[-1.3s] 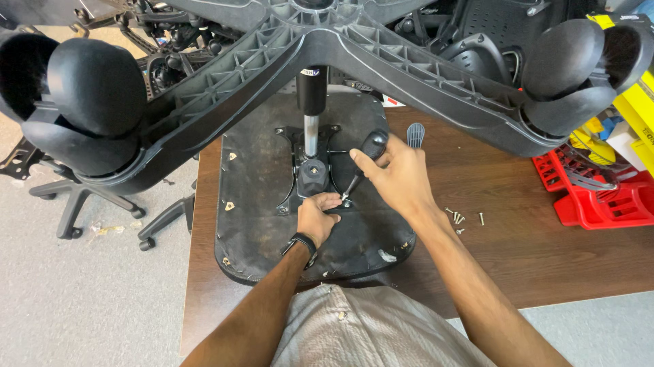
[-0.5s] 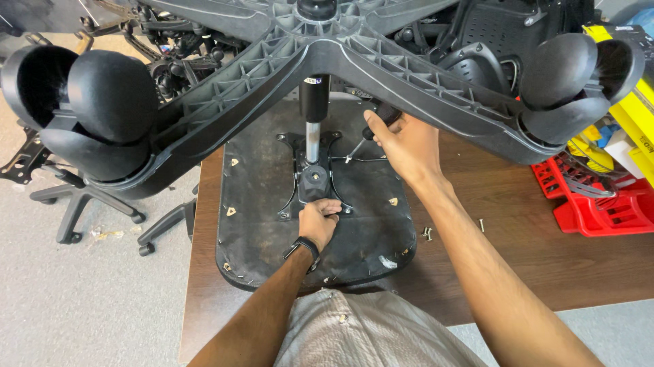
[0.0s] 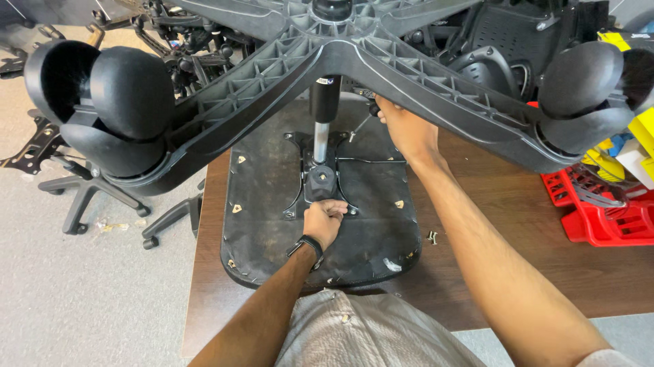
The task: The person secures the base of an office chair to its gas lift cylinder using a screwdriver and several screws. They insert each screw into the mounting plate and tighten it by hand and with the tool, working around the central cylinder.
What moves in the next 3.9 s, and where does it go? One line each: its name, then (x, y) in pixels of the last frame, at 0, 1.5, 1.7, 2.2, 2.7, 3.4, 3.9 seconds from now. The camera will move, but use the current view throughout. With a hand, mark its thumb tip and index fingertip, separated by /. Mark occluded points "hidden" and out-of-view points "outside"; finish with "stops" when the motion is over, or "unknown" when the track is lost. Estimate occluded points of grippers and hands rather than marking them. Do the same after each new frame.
right hand: (376, 93)/(381, 91) (359, 95)/(370, 108) (359, 95)/(369, 106) (359, 94)/(370, 97) (358, 96)/(368, 104) (357, 98)/(370, 107) (355, 100)/(367, 112)

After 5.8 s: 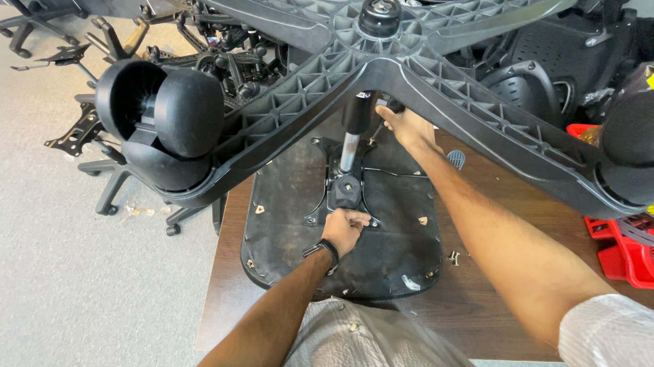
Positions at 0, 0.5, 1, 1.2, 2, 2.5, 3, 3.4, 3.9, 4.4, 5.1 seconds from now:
left hand: (359, 222)/(368, 217) (357, 221)/(367, 216) (357, 222)/(367, 217) (356, 222)/(365, 217) (376, 187)/(371, 183) (361, 195)/(362, 191) (361, 199)/(361, 194) (361, 199)/(360, 194) (361, 200)/(359, 196) (362, 200)/(360, 194) (364, 175)/(348, 161)
right hand: (378, 110)/(389, 113) (383, 111)/(387, 106) (382, 106)/(383, 105) (378, 113)/(390, 109) (381, 104)/(388, 101) (377, 100)/(386, 83) (370, 96)/(382, 84) (373, 101)/(381, 89) (374, 100)/(384, 105) (382, 106)/(390, 104) (384, 103)/(392, 88)

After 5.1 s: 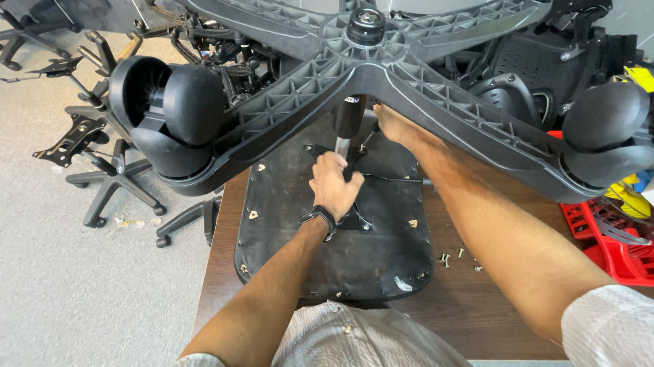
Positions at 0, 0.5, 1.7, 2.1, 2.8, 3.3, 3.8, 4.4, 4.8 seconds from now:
left hand: (358, 175)/(343, 162) (365, 122)/(339, 104) (356, 180)/(333, 167) (356, 178)/(337, 173) stops
right hand: (377, 105)/(384, 91) (377, 109)/(385, 98) (387, 115)/(382, 106) (373, 107)/(380, 93) (367, 99)/(381, 89) (373, 100)/(380, 104) (376, 106)/(377, 92) (369, 107)/(373, 99) (370, 105)/(376, 98)

